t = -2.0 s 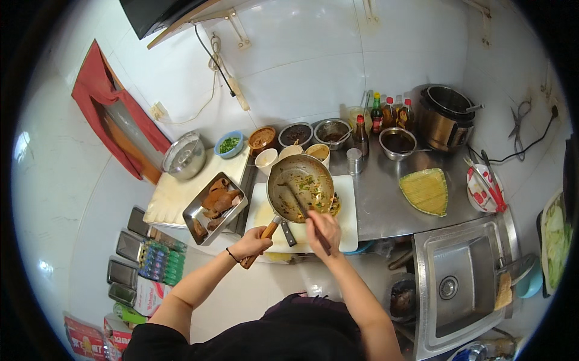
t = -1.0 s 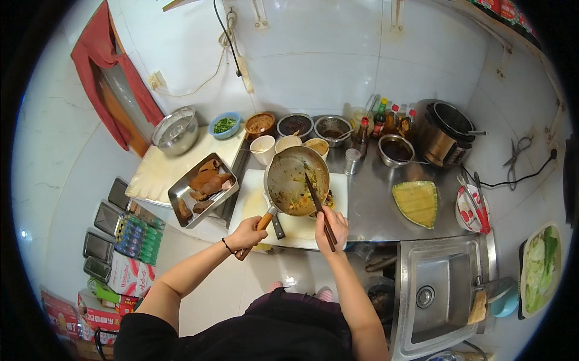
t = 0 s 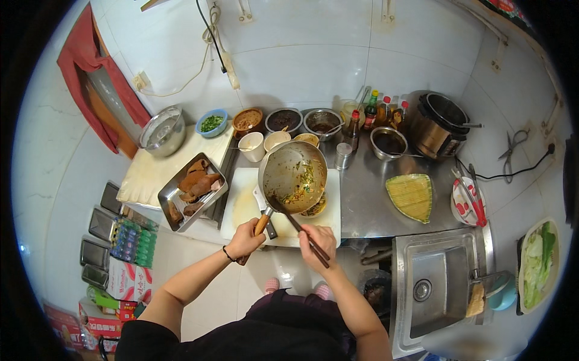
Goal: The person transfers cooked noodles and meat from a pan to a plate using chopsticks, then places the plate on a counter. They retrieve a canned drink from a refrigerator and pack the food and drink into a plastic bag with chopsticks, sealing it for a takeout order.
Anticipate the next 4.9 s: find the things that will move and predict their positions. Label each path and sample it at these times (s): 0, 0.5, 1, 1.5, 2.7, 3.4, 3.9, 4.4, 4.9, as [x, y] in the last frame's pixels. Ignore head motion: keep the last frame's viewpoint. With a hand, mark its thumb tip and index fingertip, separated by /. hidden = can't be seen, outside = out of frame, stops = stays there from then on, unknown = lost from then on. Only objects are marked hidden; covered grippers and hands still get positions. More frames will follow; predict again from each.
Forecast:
metal saucepan with wooden handle: [292, 177] [291, 178] [291, 178] [298, 178] [302, 177] [300, 174] [299, 172] [302, 173] [306, 171]
pair of dark chopsticks: [301, 232] [317, 222] [305, 214] [329, 205] [330, 219] [313, 222] [299, 216] [307, 217] [326, 221]
left hand: [263, 236]/[261, 229] [261, 234]/[256, 228] [262, 234]/[258, 230] [262, 230]/[256, 224] [253, 224]/[251, 216] [251, 220]/[249, 212] [253, 222]/[251, 214] [254, 222]/[252, 214] [255, 218]/[253, 212]
right hand: [303, 233]/[304, 227] [318, 225]/[319, 220] [308, 217]/[311, 212] [329, 210]/[332, 202] [326, 218]/[328, 211] [312, 223]/[314, 218] [301, 219]/[304, 213] [305, 221]/[309, 215] [325, 220]/[328, 214]

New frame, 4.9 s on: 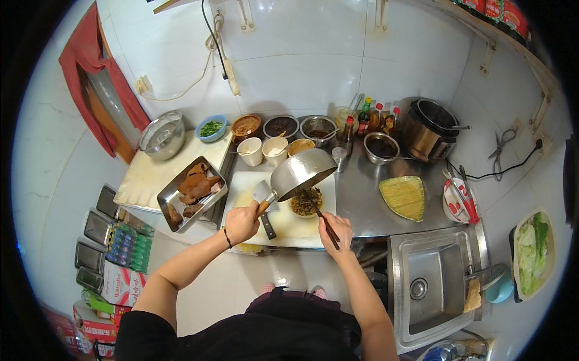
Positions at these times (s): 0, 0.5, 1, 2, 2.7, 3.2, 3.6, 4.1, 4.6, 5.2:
metal saucepan with wooden handle: [303, 173] [304, 169] [302, 170] [408, 199] [409, 180] [409, 180] [409, 180] hidden hidden hidden
pair of dark chopsticks: [323, 219] [329, 211] [329, 215] [423, 209] [404, 187] [404, 187] hidden hidden hidden hidden
clear round takeout container of food: [306, 202] [306, 202] [306, 202] [306, 202] [306, 202] [307, 201] [330, 267] outside hidden hidden
left hand: [255, 217]/[253, 211] [258, 217]/[256, 209] [255, 217]/[252, 210] [404, 230]/[400, 235] [291, 220]/[294, 224] [294, 208]/[296, 208] [310, 247]/[315, 251] outside unknown
right hand: [322, 218]/[325, 212] [327, 213]/[329, 207] [330, 215]/[332, 210] [425, 215]/[425, 212] [416, 196]/[416, 184] [348, 341]/[357, 340] outside outside unknown

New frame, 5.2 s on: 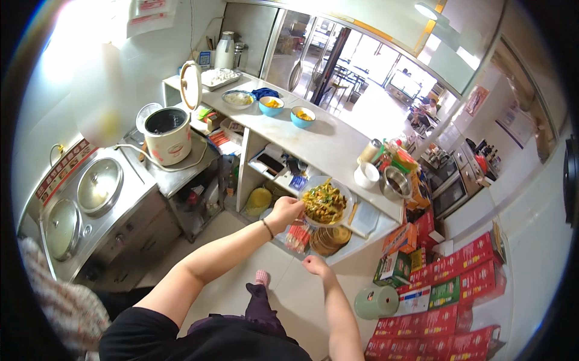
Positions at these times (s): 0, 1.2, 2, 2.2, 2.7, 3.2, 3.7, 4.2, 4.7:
clear round takeout container of food: [325, 203] [336, 151] stops
black smartphone: [270, 163] hidden [297, 202] [316, 196] [446, 239] [361, 206] [255, 176] hidden hidden
left hand: [302, 207]/[302, 214] [260, 151]/[263, 158] [290, 195]/[296, 195] [321, 201]/[323, 198] [439, 236]/[437, 231] [359, 213]/[362, 211] [252, 163]/[261, 173] [264, 162]/[261, 166] [257, 166]/[249, 167]
right hand: [302, 262]/[304, 263] [261, 179]/[268, 173] [297, 210]/[306, 199] [318, 204]/[329, 191] [437, 235]/[439, 236] [386, 212]/[390, 202] [355, 214]/[356, 209] [315, 212]/[318, 207] [311, 209]/[312, 208]

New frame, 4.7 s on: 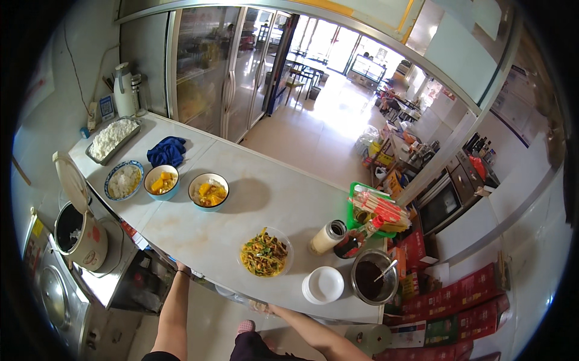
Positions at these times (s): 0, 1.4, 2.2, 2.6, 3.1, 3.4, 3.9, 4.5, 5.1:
clear plastic container lid: hidden hidden [251, 262] [270, 231] [265, 248] [264, 250] [274, 232] [288, 205] [288, 205]
left hand: [186, 245]/[180, 243] [225, 320]/[207, 306] [225, 279]/[218, 262] [248, 235]/[242, 223] [243, 258]/[238, 242] [241, 258]/[239, 244] [238, 219]/[234, 207] [175, 280]/[158, 282] [304, 296]/[296, 297]
right hand: [261, 299]/[263, 296] [267, 297]/[267, 293] [279, 250]/[282, 249] [294, 220]/[295, 221] [288, 239]/[290, 237] [287, 247]/[286, 238] [327, 295]/[329, 285] [415, 309]/[413, 305] [411, 217]/[408, 216]

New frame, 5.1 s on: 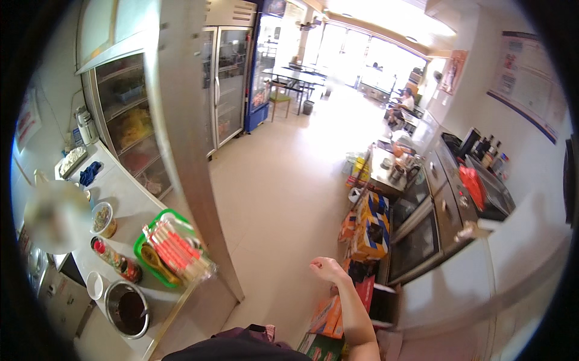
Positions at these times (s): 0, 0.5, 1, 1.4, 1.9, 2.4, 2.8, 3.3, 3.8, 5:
blue-framed glass fridge door: [265, 63] [265, 63] [265, 63] [265, 63] [265, 63] [265, 63] [259, 60] [258, 55] [258, 56] [292, 70]
left hand: [173, 316]/[171, 314] [229, 260]/[227, 260] [217, 238]/[216, 242] [259, 103]/[257, 102] [263, 74]/[263, 71] [251, 69]/[245, 68] [246, 68]/[245, 69] [251, 66]/[250, 67] [252, 68]/[252, 68] [245, 91]/[243, 89]
right hand: [310, 267]/[312, 263] [319, 204]/[319, 206] [304, 155]/[304, 158] [309, 128]/[310, 130] [285, 93]/[286, 94] [266, 75]/[265, 75] [251, 60]/[257, 55] [249, 61]/[255, 53] [251, 63]/[253, 54] [296, 63]/[304, 58]

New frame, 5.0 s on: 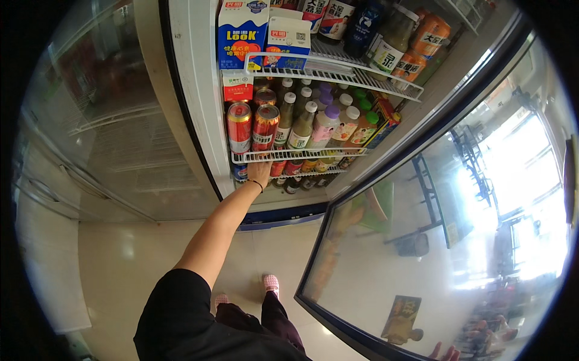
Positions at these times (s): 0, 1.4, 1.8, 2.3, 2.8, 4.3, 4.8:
left hand: [263, 163]/[268, 151] outside [91, 343]/[88, 342] unknown
right hand: [415, 355]/outside [190, 106]/[197, 88] [101, 344]/[86, 335] unknown

